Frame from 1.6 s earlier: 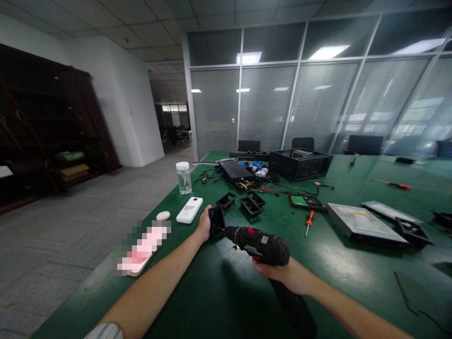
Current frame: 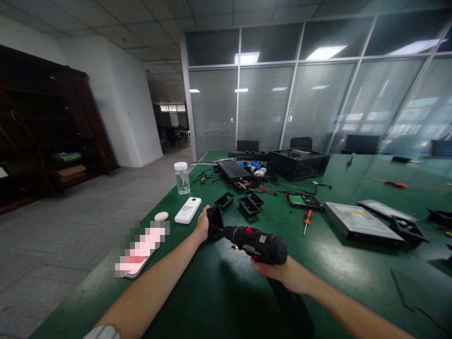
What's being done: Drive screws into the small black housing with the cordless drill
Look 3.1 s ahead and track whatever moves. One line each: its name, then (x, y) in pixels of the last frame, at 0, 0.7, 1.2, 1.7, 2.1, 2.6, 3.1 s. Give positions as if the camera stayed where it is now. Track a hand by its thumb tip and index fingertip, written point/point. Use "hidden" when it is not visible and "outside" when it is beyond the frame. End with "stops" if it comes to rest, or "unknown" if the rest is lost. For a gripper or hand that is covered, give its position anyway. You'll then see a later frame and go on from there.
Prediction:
right hand: (255, 269)/(258, 269) (254, 268)/(257, 268) (254, 268)/(259, 271) (255, 270)/(255, 269) (259, 273)/(253, 267) (260, 272)/(252, 264) (256, 274)/(249, 265)

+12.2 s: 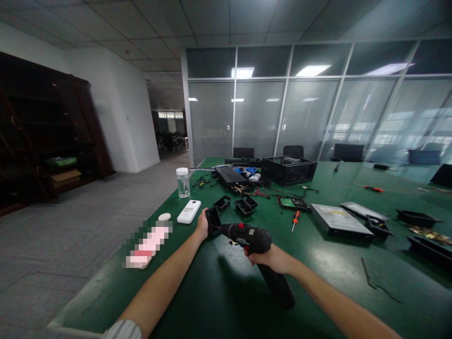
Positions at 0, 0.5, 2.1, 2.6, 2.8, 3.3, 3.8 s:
black and red cordless drill: (254, 241) (255, 239) (255, 240) (255, 237) (254, 234) stops
right hand: (251, 262)/(247, 257) (251, 259)/(248, 255) (249, 257)/(247, 255) (250, 255)/(248, 253) (250, 253)/(248, 250) (250, 251)/(250, 250) (251, 249)/(249, 248)

